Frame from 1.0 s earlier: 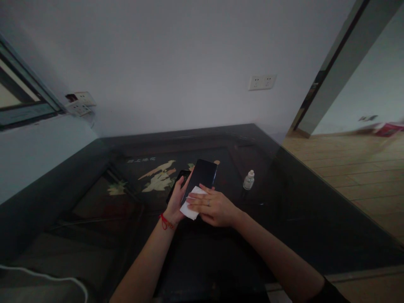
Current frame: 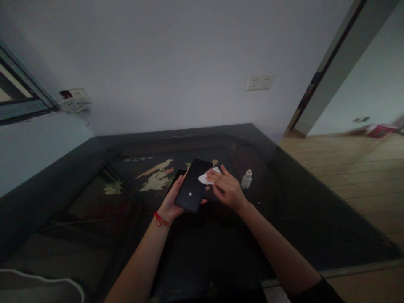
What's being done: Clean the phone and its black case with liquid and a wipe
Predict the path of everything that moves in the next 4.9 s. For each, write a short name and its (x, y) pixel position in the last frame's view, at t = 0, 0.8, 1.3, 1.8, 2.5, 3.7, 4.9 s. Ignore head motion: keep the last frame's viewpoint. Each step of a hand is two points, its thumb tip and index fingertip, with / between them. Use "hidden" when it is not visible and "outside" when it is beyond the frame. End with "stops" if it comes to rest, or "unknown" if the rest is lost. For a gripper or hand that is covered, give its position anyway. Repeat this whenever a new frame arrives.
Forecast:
blue smartphone: (194, 185) (201, 194) (195, 182) (201, 190) (198, 185) (202, 191) (189, 188)
white wipe: (208, 176) (212, 170) (185, 204) (212, 169) (224, 173) (208, 172) (189, 205)
left hand: (184, 177)/(192, 170) (194, 181)/(202, 174) (179, 175)/(193, 170) (192, 178)/(199, 171) (195, 180)/(193, 168) (192, 181)/(209, 180) (172, 175)/(197, 172)
right hand: (215, 186)/(205, 179) (216, 178)/(207, 170) (194, 213)/(182, 209) (216, 180)/(207, 172) (227, 171)/(222, 172) (214, 180)/(210, 173) (196, 212)/(184, 209)

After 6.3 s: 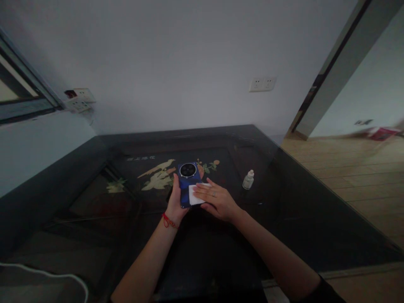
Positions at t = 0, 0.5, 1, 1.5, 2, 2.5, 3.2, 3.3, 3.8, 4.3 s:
blue smartphone: (190, 184) (206, 199) (205, 200) (201, 197) (202, 194) (202, 200) (192, 188) (192, 188) (190, 185) (210, 185)
white wipe: (197, 194) (211, 171) (205, 178) (202, 186) (223, 169) (193, 191) (225, 178) (223, 180) (230, 182) (242, 185)
left hand: (179, 174)/(199, 173) (200, 182)/(212, 182) (197, 179)/(210, 180) (194, 178)/(208, 177) (193, 177)/(209, 179) (192, 177)/(210, 180) (182, 176)/(194, 172) (184, 176)/(195, 173) (191, 177)/(192, 172) (193, 178)/(193, 170)
right hand: (202, 203)/(193, 191) (212, 182)/(208, 167) (207, 191)/(198, 179) (208, 193)/(199, 183) (225, 172)/(219, 166) (201, 191)/(191, 191) (226, 171)/(222, 168) (225, 175)/(223, 167) (226, 179)/(222, 179) (215, 183)/(212, 173)

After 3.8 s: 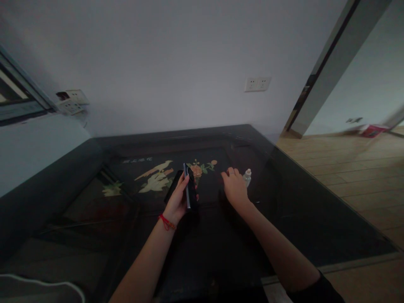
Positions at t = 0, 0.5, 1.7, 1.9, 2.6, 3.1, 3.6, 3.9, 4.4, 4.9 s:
blue smartphone: (188, 186) (208, 185) (211, 182) (208, 184) (205, 185) (203, 186) (198, 182) (198, 182) (198, 182) (203, 184)
black phone case: (174, 185) (174, 185) (197, 185) (196, 186) (203, 187) (203, 186) (199, 183) (199, 183) (198, 183) (204, 185)
white wipe: (228, 181) (239, 184) stops
left hand: (189, 177)/(189, 173) (190, 179)/(190, 171) (200, 187)/(197, 176) (202, 187)/(196, 175) (205, 187)/(196, 175) (205, 186)/(196, 174) (198, 182)/(196, 174) (198, 182)/(197, 175) (198, 183)/(196, 175) (202, 186)/(200, 176)
right hand: (224, 179)/(219, 179) (213, 183)/(210, 173) (214, 178)/(216, 167) (212, 181)/(214, 169) (208, 184)/(211, 174) (210, 183)/(211, 171) (210, 196)/(209, 194) (209, 196)/(211, 195) (207, 195)/(211, 194) (216, 181)/(215, 182)

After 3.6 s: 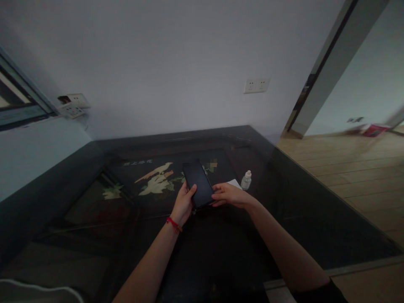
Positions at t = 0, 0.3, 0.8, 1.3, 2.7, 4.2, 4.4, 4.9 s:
blue smartphone: (198, 184) (198, 185) (198, 184) (203, 187) (209, 195) stops
black phone case: (198, 185) (198, 185) (198, 185) (203, 188) (209, 196) stops
left hand: (198, 184)/(196, 176) (198, 185)/(197, 177) (198, 185)/(196, 177) (202, 188)/(200, 178) (208, 195)/(207, 184) (208, 219)/(203, 186) unknown
right hand: (210, 199)/(209, 196) (209, 198)/(211, 197) (207, 198)/(211, 197) (216, 183)/(215, 184) (219, 176)/(217, 176) (216, 180)/(216, 174) (216, 182)/(214, 175) (218, 185)/(214, 177)

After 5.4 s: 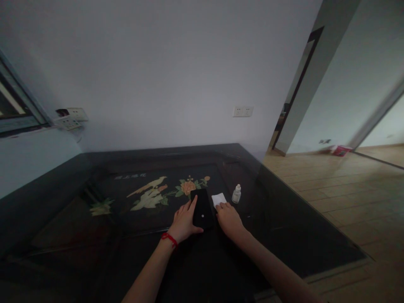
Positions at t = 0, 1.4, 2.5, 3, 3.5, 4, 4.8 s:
white wipe: (219, 200) (216, 205) (216, 205) (217, 203) (225, 200) (232, 198) (232, 198)
small bottle of cleaning liquid: (237, 194) (199, 178) stops
left hand: (200, 231)/(195, 197) (189, 204)/(193, 199) (189, 204)/(193, 201) (189, 208)/(190, 207) (190, 209)/(190, 204) (202, 227)/(189, 202) (204, 233)/(191, 204)
right hand: (219, 213)/(215, 211) (198, 184)/(200, 178) (227, 194)/(229, 196) (222, 201)/(217, 197) (227, 205)/(221, 201) (212, 204)/(211, 199) (212, 207)/(210, 202)

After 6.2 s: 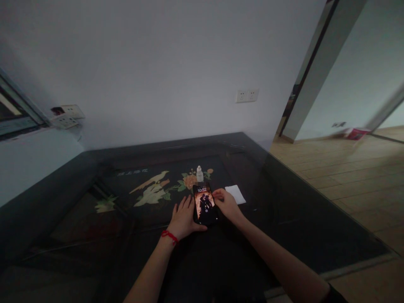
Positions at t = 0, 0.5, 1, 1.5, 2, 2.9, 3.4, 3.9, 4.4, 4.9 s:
blue smartphone: (205, 205) (205, 203) (204, 201) (204, 201) (207, 205) (201, 207) (204, 213) (204, 215) (202, 223) (211, 212)
black phone case: (205, 205) (205, 204) (204, 202) (204, 202) (207, 206) (201, 208) (204, 213) (204, 214) (202, 223) (211, 213)
left hand: (205, 230)/(195, 198) (196, 204)/(195, 200) (199, 197)/(194, 192) (197, 196)/(198, 188) (198, 203)/(200, 195) (193, 202)/(197, 197) (197, 207)/(203, 202) (202, 215)/(208, 210) (201, 216)/(203, 214) (211, 225)/(210, 193)
right hand: (216, 200)/(213, 196) (215, 201)/(212, 192) (215, 197)/(213, 185) (222, 190)/(215, 184) (225, 204)/(214, 193) (222, 208)/(209, 195) (222, 206)/(211, 198) (223, 212)/(209, 207) (222, 212)/(207, 208) (218, 201)/(209, 198)

